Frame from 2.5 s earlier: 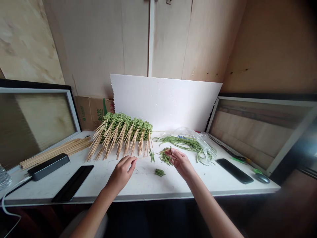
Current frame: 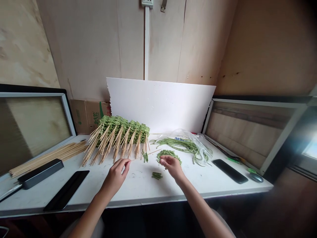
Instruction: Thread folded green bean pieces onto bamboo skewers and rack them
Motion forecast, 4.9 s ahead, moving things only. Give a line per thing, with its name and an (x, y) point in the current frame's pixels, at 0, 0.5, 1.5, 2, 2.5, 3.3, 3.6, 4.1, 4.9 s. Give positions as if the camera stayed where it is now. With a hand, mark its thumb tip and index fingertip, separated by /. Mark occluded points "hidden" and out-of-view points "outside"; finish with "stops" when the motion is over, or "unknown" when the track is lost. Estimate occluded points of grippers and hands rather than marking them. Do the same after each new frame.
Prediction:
bamboo skewer with green bean pieces: (144, 155) (147, 158) (147, 159) (150, 163) (145, 155) (147, 157) stops
short green bean piece: (161, 159) (165, 153) (164, 157) (154, 162) (148, 156) hidden hidden hidden hidden
short green bean piece: hidden hidden hidden hidden (156, 174) (163, 152) (165, 152) stops
left hand: (129, 164)/(132, 162) (131, 165)/(133, 165) (131, 166)/(134, 164) (134, 168)/(139, 167) (129, 164)/(132, 163) (130, 165)/(133, 164) stops
right hand: (161, 159)/(160, 159) (167, 152)/(163, 154) (166, 153)/(162, 155) (156, 160)/(155, 164) (155, 172)/(158, 175) (165, 154)/(164, 156) stops

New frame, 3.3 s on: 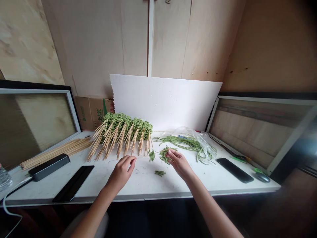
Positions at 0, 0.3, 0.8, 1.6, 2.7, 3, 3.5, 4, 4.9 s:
bamboo skewer with green bean pieces: (151, 154) (151, 154) (151, 154) (152, 156) (152, 156) (152, 156) (154, 156) (154, 156) (156, 158)
short green bean piece: (167, 149) (169, 149) (170, 148) (170, 151) (170, 150) (169, 150) (171, 146) (172, 146) (162, 155)
left hand: (134, 161)/(137, 161) (135, 162)/(138, 161) (135, 162)/(138, 161) (135, 163)/(139, 162) (136, 163)/(140, 161) (135, 163)/(140, 161) (137, 164)/(142, 161) (140, 165)/(142, 161) (142, 167)/(147, 163)
right hand: (170, 151)/(167, 153) (170, 150)/(167, 153) (171, 150)/(168, 151) (171, 151)/(169, 152) (170, 150)/(168, 151) (170, 150)/(167, 151) (173, 148)/(170, 149) (172, 148)/(171, 150) (163, 155)/(162, 157)

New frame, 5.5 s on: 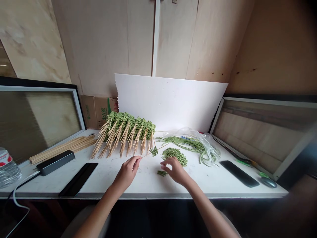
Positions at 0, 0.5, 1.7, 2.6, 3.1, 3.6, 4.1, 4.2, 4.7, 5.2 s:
bamboo skewer with green bean pieces: (153, 152) (154, 153) (156, 157) (158, 157) (158, 157) (157, 158) (156, 154) (155, 154) (156, 156) (157, 156)
short green bean piece: hidden (162, 169) (173, 149) (174, 149) (173, 150) (171, 152) (161, 153) (159, 152) hidden hidden
short green bean piece: hidden hidden hidden hidden hidden hidden hidden hidden (164, 166) (174, 149)
right hand: (161, 166)/(160, 164) (165, 169)/(162, 170) (175, 149)/(172, 152) (176, 149)/(173, 152) (175, 150)/(171, 152) (171, 153)/(169, 153) (165, 157)/(162, 155) (164, 164)/(162, 164) (167, 167)/(164, 166) (175, 152)/(173, 151)

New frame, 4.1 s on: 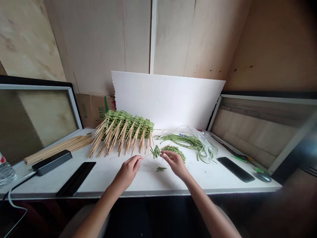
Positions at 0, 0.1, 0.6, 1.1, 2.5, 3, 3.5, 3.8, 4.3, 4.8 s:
short green bean piece: hidden hidden (162, 164) (172, 147) (171, 147) (171, 148) (162, 154) (157, 149) hidden hidden
short green bean piece: hidden hidden hidden (160, 169) (160, 169) (160, 169) (160, 169) (159, 169) (161, 158) (172, 148)
right hand: (164, 155)/(160, 153) (162, 162)/(161, 162) (165, 165)/(163, 164) (173, 150)/(172, 149) (173, 148)/(171, 149) (172, 149)/(170, 149) (164, 153)/(162, 154) (161, 167)/(159, 168) (163, 160)/(163, 160) (173, 149)/(171, 148)

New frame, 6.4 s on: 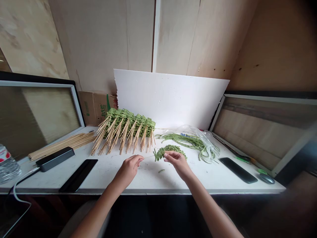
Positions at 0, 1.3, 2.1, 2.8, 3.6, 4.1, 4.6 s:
short green bean piece: (161, 171) (172, 148) (171, 150) (171, 151) (165, 155) hidden hidden
right hand: (166, 155)/(164, 153) (174, 148)/(171, 149) (173, 148)/(171, 149) (172, 150)/(171, 150) (166, 154)/(165, 154) (164, 154)/(164, 154) (165, 153)/(167, 147)

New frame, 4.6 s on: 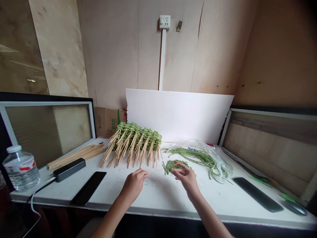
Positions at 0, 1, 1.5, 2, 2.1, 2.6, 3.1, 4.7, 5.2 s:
bamboo skewer with green bean pieces: (167, 167) (150, 185) (149, 185) (149, 185) (149, 185) (149, 185) (149, 187) (150, 187) (151, 185)
long whole green bean: hidden hidden hidden hidden hidden hidden hidden (192, 128) (200, 112)
left hand: (145, 175)/(149, 177) (133, 180)/(133, 184) (133, 180)/(132, 184) (134, 180)/(132, 184) (134, 180)/(132, 184) (133, 182)/(131, 185) (134, 178)/(130, 184) (133, 175)/(129, 181) (100, 180)/(93, 174)
right hand: (172, 169)/(174, 163) (206, 186)/(200, 187) (205, 204)/(207, 199) (205, 208)/(211, 204) (206, 209)/(211, 204) (203, 168)/(197, 171) unknown

